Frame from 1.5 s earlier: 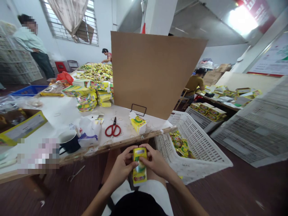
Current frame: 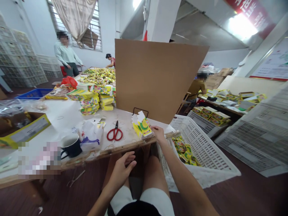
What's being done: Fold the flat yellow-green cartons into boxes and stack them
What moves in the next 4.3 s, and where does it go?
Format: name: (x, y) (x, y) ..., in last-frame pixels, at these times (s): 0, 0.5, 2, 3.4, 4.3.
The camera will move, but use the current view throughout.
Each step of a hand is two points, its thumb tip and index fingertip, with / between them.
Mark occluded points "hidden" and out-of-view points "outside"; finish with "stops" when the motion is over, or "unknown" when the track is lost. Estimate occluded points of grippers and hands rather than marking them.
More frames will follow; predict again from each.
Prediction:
yellow-green carton: (144, 126) (133, 159) (141, 162) (143, 168) hidden
left hand: (135, 161)/(135, 153) (131, 156)/(136, 148) (138, 164)/(133, 147) (142, 168)/(140, 151) (144, 167)/(140, 152)
right hand: (151, 124)/(150, 126) (139, 162)/(139, 163) unknown

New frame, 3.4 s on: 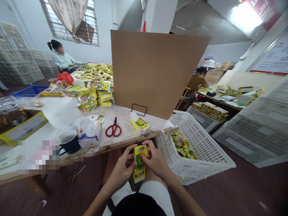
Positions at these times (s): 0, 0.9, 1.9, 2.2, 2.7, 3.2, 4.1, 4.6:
yellow-green carton: (140, 123) (141, 123) (129, 156) (130, 155) (134, 156) (137, 158) (140, 164) (138, 163)
left hand: (140, 163)/(138, 146) (142, 162)/(138, 147) (125, 150)/(129, 142) (130, 154)/(131, 143) (133, 152)/(134, 149) (135, 155)/(129, 145) (139, 161)/(137, 149) (138, 160)/(137, 146)
right hand: (143, 155)/(142, 145) (151, 123)/(151, 124) (135, 154)/(136, 161) (136, 155)/(135, 161) (137, 158)/(136, 165) (141, 155)/(142, 143) (148, 149)/(142, 148) unknown

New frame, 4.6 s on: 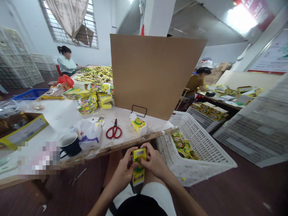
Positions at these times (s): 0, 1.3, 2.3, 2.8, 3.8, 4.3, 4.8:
yellow-green carton: (139, 165) (138, 163) (200, 147) hidden hidden hidden hidden
yellow-green carton: (138, 123) (138, 123) (138, 123) (138, 123) (136, 123) (132, 139) (133, 161)
left hand: (139, 162)/(138, 148) (139, 162)/(138, 148) (138, 158)/(134, 146) (135, 156)/(134, 149) (136, 159)/(136, 153) (128, 150)/(125, 141) (134, 154)/(137, 149)

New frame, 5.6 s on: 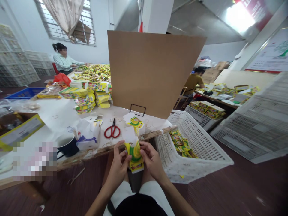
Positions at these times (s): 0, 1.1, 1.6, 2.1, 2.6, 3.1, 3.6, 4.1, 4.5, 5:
yellow-green carton: (135, 155) (140, 165) (139, 165) (139, 165) (154, 145) hidden hidden hidden hidden hidden
yellow-green carton: (135, 122) (135, 122) (135, 122) (135, 122) (135, 122) (134, 123) (123, 149) (125, 160) (130, 162) (131, 163)
left hand: (131, 154)/(124, 142) (139, 163)/(138, 148) (139, 162)/(137, 148) (140, 162)/(138, 148) (139, 159)/(134, 143) (135, 158)/(134, 149) (123, 148)/(124, 142) (124, 150)/(131, 147) (129, 154)/(133, 150) (128, 149)/(140, 153)
right hand: (140, 151)/(138, 144) (143, 157)/(140, 148) (141, 156)/(139, 147) (141, 158)/(140, 148) (156, 140)/(154, 136) (134, 127)/(135, 122) (125, 153)/(125, 155) (132, 152)/(129, 145) (136, 149)/(137, 148) (140, 149)/(140, 143)

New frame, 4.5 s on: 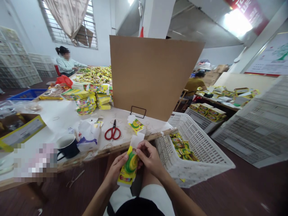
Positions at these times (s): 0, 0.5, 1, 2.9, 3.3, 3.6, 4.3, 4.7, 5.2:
yellow-green carton: (130, 164) (131, 165) (131, 162) (140, 166) (143, 168) (170, 135) hidden hidden hidden
yellow-green carton: (136, 125) (136, 125) (136, 125) (136, 125) (136, 125) (136, 125) (137, 126) (122, 151) (131, 157)
left hand: (130, 156)/(133, 152) (129, 151)/(141, 155) (131, 155)/(133, 153) (139, 164)/(138, 150) (141, 163)/(139, 150) (141, 161)/(136, 146) (135, 156)/(134, 150) (122, 147)/(129, 144) (124, 151)/(130, 150)
right hand: (137, 151)/(137, 149) (141, 150)/(141, 144) (132, 162)/(129, 160) (141, 160)/(140, 149) (144, 154)/(140, 151) (165, 137)/(164, 133) (140, 131)/(138, 130) (131, 166)/(120, 160) (132, 170)/(131, 152)

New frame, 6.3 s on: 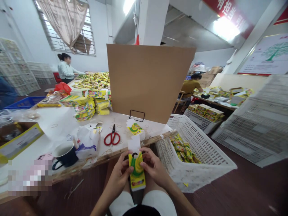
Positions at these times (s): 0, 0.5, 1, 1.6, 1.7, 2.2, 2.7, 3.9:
yellow-green carton: (137, 169) (140, 171) (140, 170) (141, 171) (148, 159) hidden hidden hidden
yellow-green carton: (135, 128) (135, 128) (135, 128) (135, 128) (135, 128) (135, 128) (134, 130) (139, 165)
left hand: (135, 167)/(133, 154) (138, 170)/(134, 152) (139, 169)/(138, 154) (140, 168)/(138, 154) (140, 167)/(136, 151) (138, 167)/(139, 158) (133, 162)/(134, 156) (137, 165)/(132, 153)
right hand: (141, 163)/(140, 151) (145, 158)/(142, 148) (144, 165)/(141, 156) unknown

